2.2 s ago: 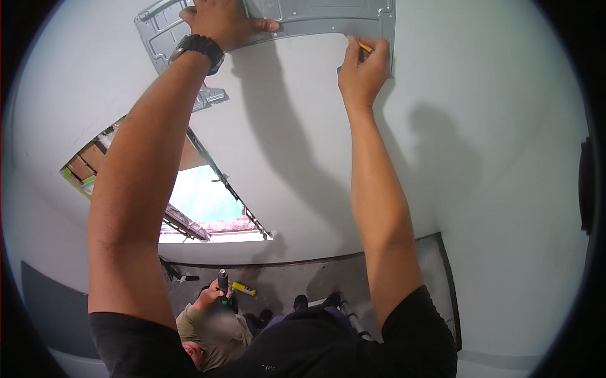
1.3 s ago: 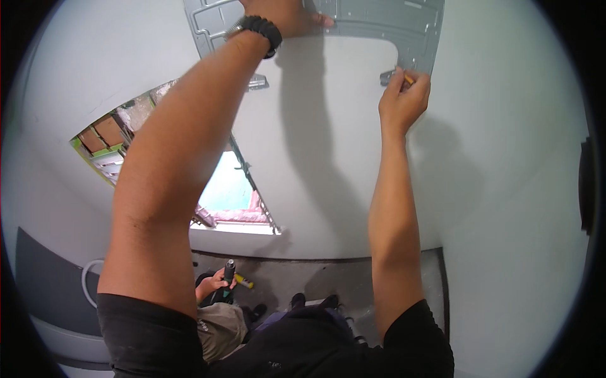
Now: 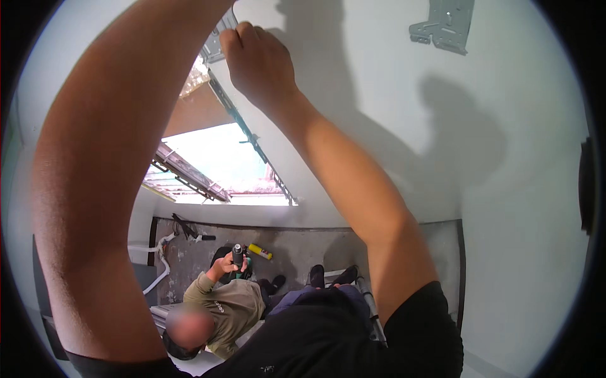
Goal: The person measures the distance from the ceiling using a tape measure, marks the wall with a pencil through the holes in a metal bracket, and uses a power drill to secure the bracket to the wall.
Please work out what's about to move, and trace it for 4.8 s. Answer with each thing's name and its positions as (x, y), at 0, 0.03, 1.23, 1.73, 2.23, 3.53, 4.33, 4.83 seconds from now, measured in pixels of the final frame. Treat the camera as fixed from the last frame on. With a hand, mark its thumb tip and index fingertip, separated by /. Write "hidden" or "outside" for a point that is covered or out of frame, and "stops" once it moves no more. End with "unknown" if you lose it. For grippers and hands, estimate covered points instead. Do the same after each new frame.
gray metal mounting bracket: (445, 24) (448, 22) (453, 23) outside outside outside outside outside
yellow pencil: hidden hidden hidden (357, 1) (445, 32) (435, 9) (428, 38) (365, 138)
right hand: (232, 46)/(233, 43) (234, 47)/(234, 44) (240, 26)/(235, 18) outside (437, 25)/(436, 14) (431, 17)/(432, 9) (424, 61)/(425, 41) (338, 157)/(346, 149)

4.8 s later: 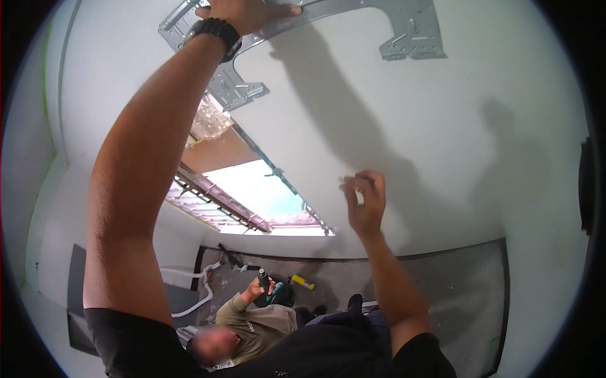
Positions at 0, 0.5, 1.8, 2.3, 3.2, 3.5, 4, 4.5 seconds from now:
gray metal mounting bracket: (303, 8) (295, 9) outside outside outside outside outside outside
yellow pencil: (364, 163) (339, 227) (364, 32) (343, 61) (307, 114) hidden hidden hidden
left hand: (290, 18)/outside (285, 19)/outside (299, 19)/outside (302, 16)/outside (305, 19)/outside (311, 17)/outside (311, 10)/outside (329, 19)/outside
right hand: (343, 184)/(348, 176) (332, 227)/(333, 222) (347, 23)/(354, 24) (241, 76)/(239, 72) (296, 104)/(300, 99) (374, 10)/outside outside outside

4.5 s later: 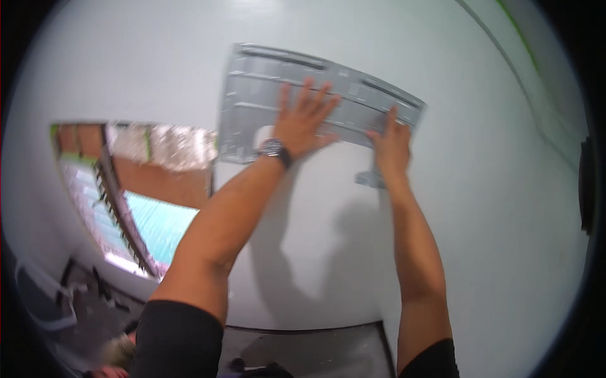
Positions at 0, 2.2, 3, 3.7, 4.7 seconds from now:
gray metal mounting bracket: (327, 104) (380, 170) (325, 101) (333, 102) (326, 100)
green and black fastening gun: (171, 339) (171, 339) (191, 326) (385, 288) (462, 145)
right hand: (369, 134)/(395, 108) (174, 326)/(174, 328) (193, 344)/(197, 331) (370, 340)/(389, 293) (479, 179)/(481, 174)

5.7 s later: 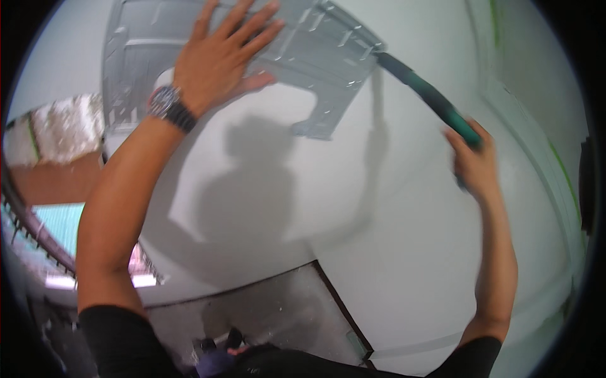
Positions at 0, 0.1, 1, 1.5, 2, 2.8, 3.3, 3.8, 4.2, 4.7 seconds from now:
gray metal mounting bracket: (260, 33) (266, 34) (257, 32) (258, 30) (261, 30) (263, 27) (263, 21) (258, 24) (253, 27) (267, 34)
green and black fastening gun: (431, 96) (434, 94) (363, 143) (259, 128) (248, 132) (288, 143) (429, 119) (436, 105) (434, 103) (450, 114)
left hand: (269, 79)/(272, 25) (268, 77)/(275, 22) (273, 75)/(273, 18) (272, 80)/(273, 37) (269, 75)/(262, 44) (267, 63)/(270, 22) (268, 62)/(275, 17) unknown
right hand: (438, 121)/(447, 135) (436, 115)/(447, 127) (365, 189)/(372, 191) (249, 188)/(272, 179) (235, 190)/(256, 180) (283, 208)/(296, 198) (437, 158)/(438, 165) (447, 140)/(449, 149) (445, 137)/(450, 147) (454, 152)/(459, 159)

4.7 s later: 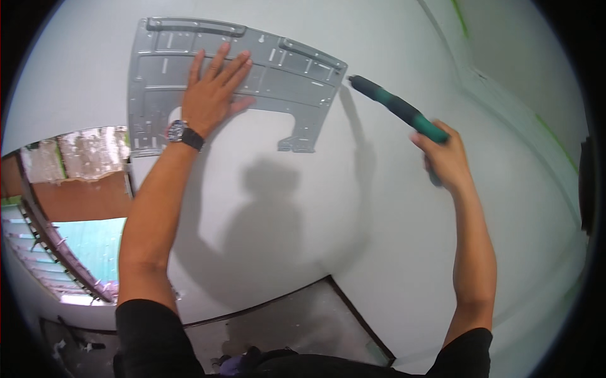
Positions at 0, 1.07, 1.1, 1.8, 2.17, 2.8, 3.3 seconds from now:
gray metal mounting bracket: (242, 71) (216, 67) (216, 67) (226, 74) (235, 71) (237, 65) (243, 65)
green and black fastening gun: (400, 107) hidden hidden hidden (288, 331) (287, 187) (280, 149)
left hand: (248, 100)/(249, 62) (233, 100)/(235, 58) (233, 100)/(234, 58) (245, 109)/(242, 63) (248, 107)/(247, 63) (225, 91)/(236, 68) (228, 92)/(240, 69)
right hand: (412, 138)/(419, 144) (303, 356)/(300, 355) (303, 355)/(300, 355) (291, 340)/(294, 341) (288, 338)/(294, 338) (291, 232)/(298, 230) (282, 186)/(290, 189)

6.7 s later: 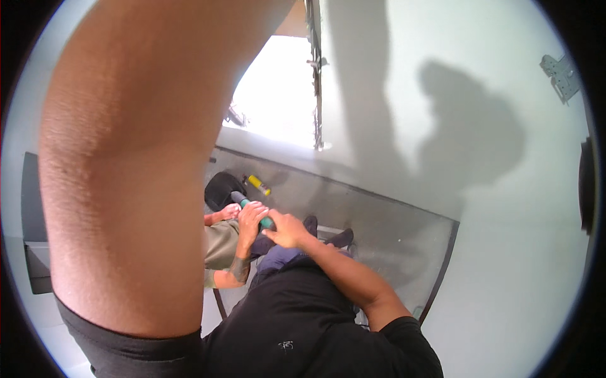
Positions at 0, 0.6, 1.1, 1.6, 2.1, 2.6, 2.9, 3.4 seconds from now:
green and black fastening gun: (249, 207) hidden hidden hidden hidden hidden (239, 193) (239, 193)
right hand: (264, 233)/(269, 215) (347, 219)/(353, 211) (436, 193)/(445, 184) (399, 185)/(406, 171) (394, 197)/(401, 186) (391, 212)/(397, 204) (367, 283)/(373, 282) (348, 293)/(365, 290)

